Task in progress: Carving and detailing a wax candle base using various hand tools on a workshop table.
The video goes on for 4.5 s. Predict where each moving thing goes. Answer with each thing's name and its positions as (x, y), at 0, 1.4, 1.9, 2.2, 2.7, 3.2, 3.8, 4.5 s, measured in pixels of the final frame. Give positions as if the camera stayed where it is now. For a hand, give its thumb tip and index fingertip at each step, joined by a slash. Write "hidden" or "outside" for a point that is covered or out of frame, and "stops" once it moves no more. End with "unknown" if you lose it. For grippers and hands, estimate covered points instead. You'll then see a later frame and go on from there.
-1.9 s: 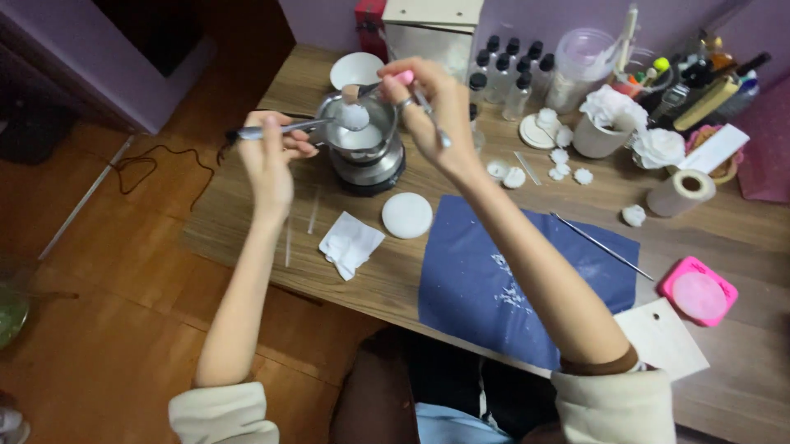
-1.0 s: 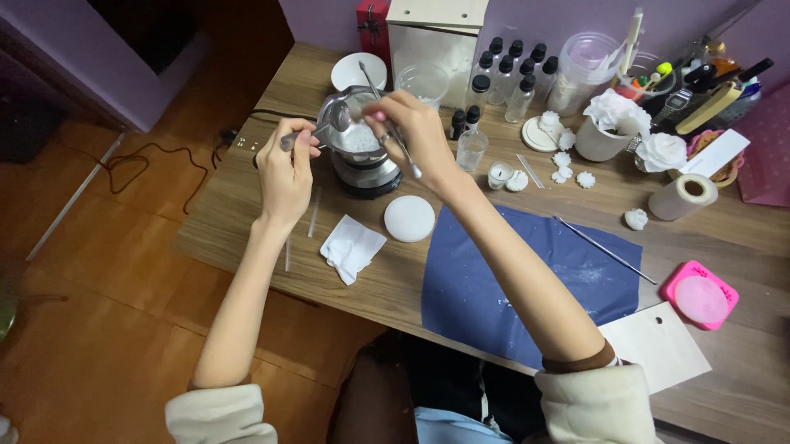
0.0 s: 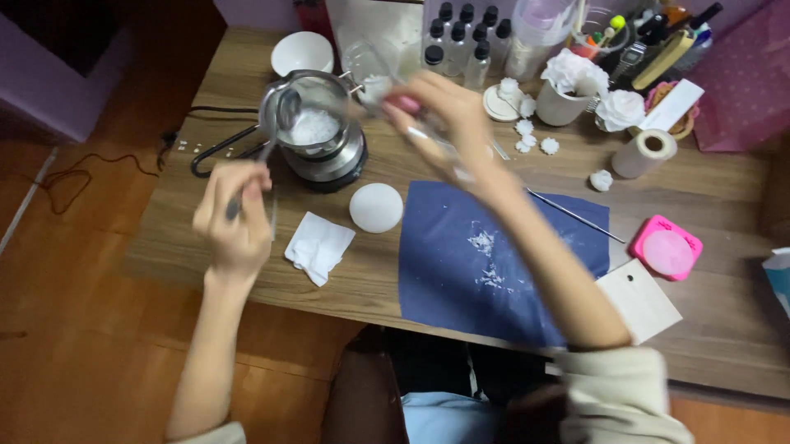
metal spoon: (269, 148) (381, 243) stops
pink-handled brush: (385, 107) (519, 208) (520, 184) (499, 202) (468, 215) (468, 258) (470, 280) (463, 276)
double-ended metal carving spatula: (420, 127) (547, 225) (546, 208) (515, 209) (483, 225) (497, 267) (498, 283) (497, 285)
left hand: (250, 180)/(265, 174) (351, 264)/(363, 258) stops
right hand: (383, 109)/(380, 102) (516, 203)/(527, 204) (521, 182)/(521, 182) (495, 200)/(498, 203) (461, 209)/(471, 215) (471, 257)/(477, 264) (472, 285)/(480, 287) (465, 279)/(470, 285)

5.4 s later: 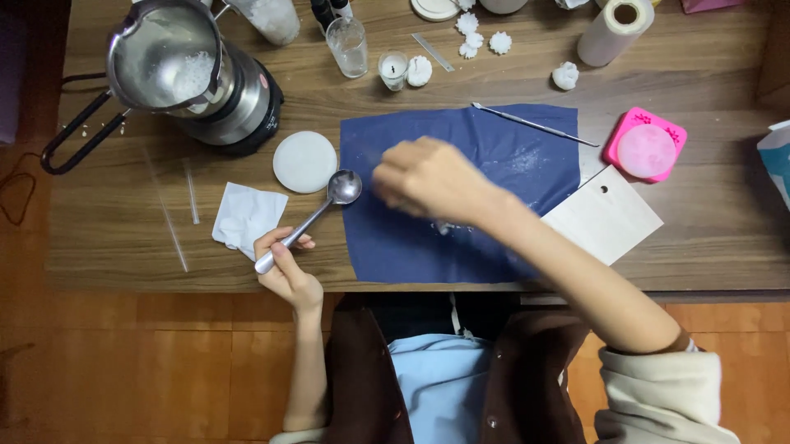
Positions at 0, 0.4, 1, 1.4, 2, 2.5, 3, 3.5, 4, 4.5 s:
pink-handled brush: (389, 191) (425, 148) (447, 146) (435, 184) (484, 220) (449, 228) (424, 234) (468, 241) (456, 227) (473, 221)
double-ended metal carving spatula: (455, 176) (463, 152) (477, 149) (458, 190) (510, 212) (481, 234) (447, 226) (503, 242) (489, 233) (498, 218)
pile of white wax shavings: (447, 226) (447, 226) (447, 226) (447, 226) (447, 212) (441, 205) stops
right hand: (379, 192)/(393, 186) (423, 142)/(436, 144) (438, 141)/(447, 142) (427, 194)/(442, 190) (479, 209)/(487, 216) (434, 219)/(450, 221) (411, 229)/(427, 230) (454, 231)/(466, 235) (446, 224)/(458, 223) (465, 220)/(475, 219)

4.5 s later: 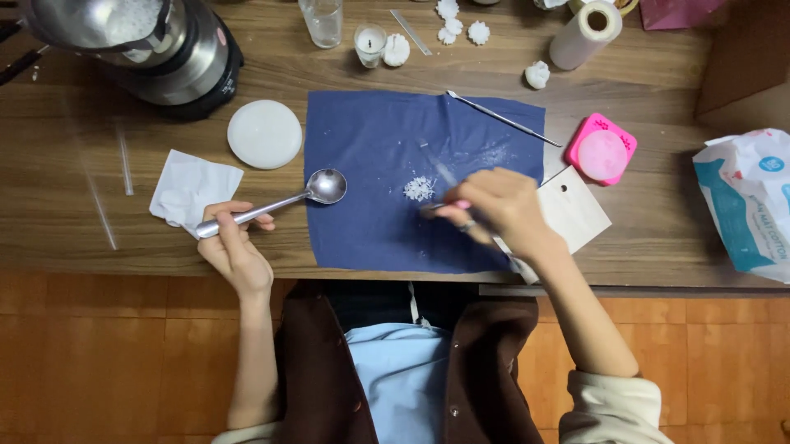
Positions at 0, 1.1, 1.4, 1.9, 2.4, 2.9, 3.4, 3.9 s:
metal spoon: (279, 206) (331, 194) (352, 189) (352, 188) (342, 189) (320, 195) (324, 197) (335, 200)
pink-handled brush: (447, 208) (470, 182) (440, 186) (443, 171) (423, 181) (403, 173) (444, 139) (436, 182)
double-ended metal carving spatula: (473, 207) (495, 184) (458, 185) (467, 164) (457, 187) (427, 178) (474, 153) (458, 175)
pile of white wax shavings: (418, 189) (418, 189) (417, 188) (393, 190) (385, 193) (364, 199) (368, 200) (376, 202)
left hand: (216, 211)/(248, 207) (297, 176)/(317, 193) (327, 174)/(340, 188) (319, 174)/(333, 187) (305, 175)/(322, 189) (276, 180)/(298, 194) (283, 179)/(303, 195) (302, 187)/(318, 202)
right hand: (440, 206)/(449, 207) (470, 177)/(468, 173) (433, 184)/(434, 182) (445, 165)/(444, 166) (427, 176)/(423, 178) (409, 179)/(404, 180) (458, 158)/(451, 151) (436, 179)/(437, 178)

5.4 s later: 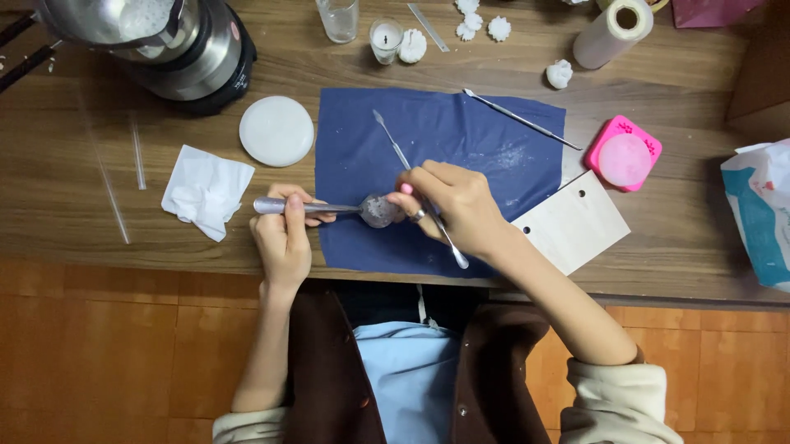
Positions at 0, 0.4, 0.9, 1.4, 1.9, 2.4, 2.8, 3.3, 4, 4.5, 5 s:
metal spoon: (331, 208) (324, 202) (334, 195) (321, 195) (288, 212) (296, 216) (292, 214) (246, 186) outside outside outside
pink-handled brush: (400, 197) (472, 194) (397, 197) (411, 185) (427, 178) (385, 196) (372, 201) (372, 135) outside outside outside
double-ended metal carving spatula: (421, 190) (490, 177) (416, 189) (429, 175) (451, 167) (408, 183) (391, 191) (440, 115) outside (143, 20) (144, 5)
pile of white wax shavings: (377, 210) (373, 204) (378, 202) (369, 200) (341, 212) (349, 215) (345, 211) (323, 183) outside outside (130, 15)
left hand: (292, 195)/(309, 207) (285, 186)/(302, 201) (297, 180)/(312, 193) (277, 179)/(296, 193) (242, 198)/(263, 212) (251, 203)/(272, 217) (246, 201)/(267, 213) (166, 170)/(195, 179) outside outside outside
right hand: (394, 193)/(404, 195) (463, 170)/(468, 177) (393, 196)/(392, 194) (406, 175)/(406, 177) (426, 169)/(427, 171) (383, 193)/(385, 191) (367, 198)/(368, 197) (413, 104)/(397, 106) outside outside (142, 8)/outside

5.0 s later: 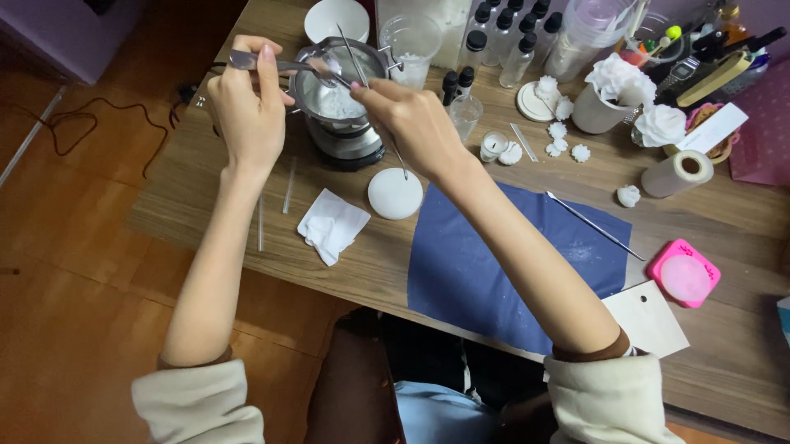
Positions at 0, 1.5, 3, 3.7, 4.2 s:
metal spoon: (289, 65) (293, 73) (288, 79) (288, 86) (283, 104)
pink-handled brush: (339, 78) (338, 42) (341, 64) (334, 88) (395, 79)
double-ended metal carving spatula: (373, 101) (389, 80) (396, 108) (391, 130) (448, 109)
left hand: (263, 46)/(278, 59) (282, 71)/(290, 76) (280, 81)/(294, 81) (281, 89)/(294, 92) (229, 111)/(251, 104)
right hand: (371, 102)/(356, 90) (379, 87)/(362, 60) (381, 101)/(367, 82) (374, 116)/(356, 99) (435, 109)/(426, 88)

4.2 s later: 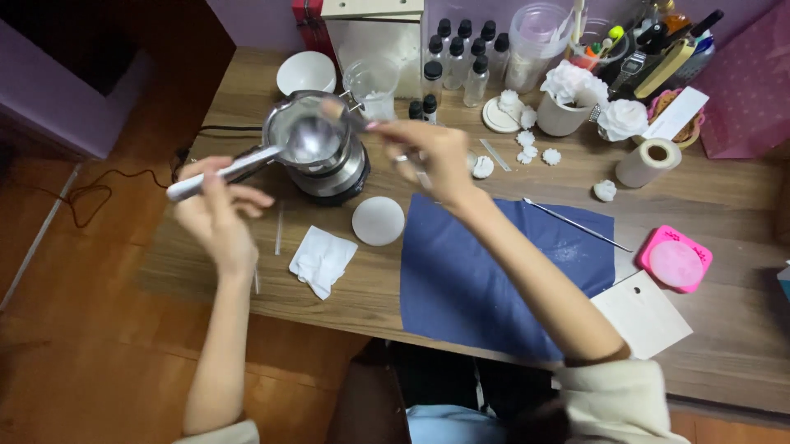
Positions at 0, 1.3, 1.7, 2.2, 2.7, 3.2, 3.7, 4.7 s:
metal spoon: (257, 158) (304, 258) (315, 251) stops
pink-handled brush: (355, 120) (446, 177) stops
double-ended metal carving spatula: (397, 142) (507, 216) (584, 213) (603, 214) (605, 202) (588, 224) (589, 226) (533, 238)
round white wax disc: (378, 221) (378, 221) (378, 221) (382, 219) (511, 265) (507, 261) (506, 264) (506, 255)
shallow clear round dish: (378, 222) (378, 222) (378, 222) (383, 219) (511, 264) (507, 259) (505, 261) (504, 249)
left hand: (202, 175)/(222, 165) (296, 273)/(297, 271) (329, 258)/(327, 249) (411, 229)/(376, 189) (507, 287)/(528, 233) (503, 278)/(512, 226) (503, 282)/(497, 227) (499, 277)/(504, 221)
right hand: (387, 143)/(374, 127) (490, 211)/(493, 211) (572, 203)/(569, 195) (585, 204)/(584, 197) (594, 195)/(579, 205) (559, 217)/(552, 225) (541, 220)/(543, 219) (503, 262)/(502, 221)

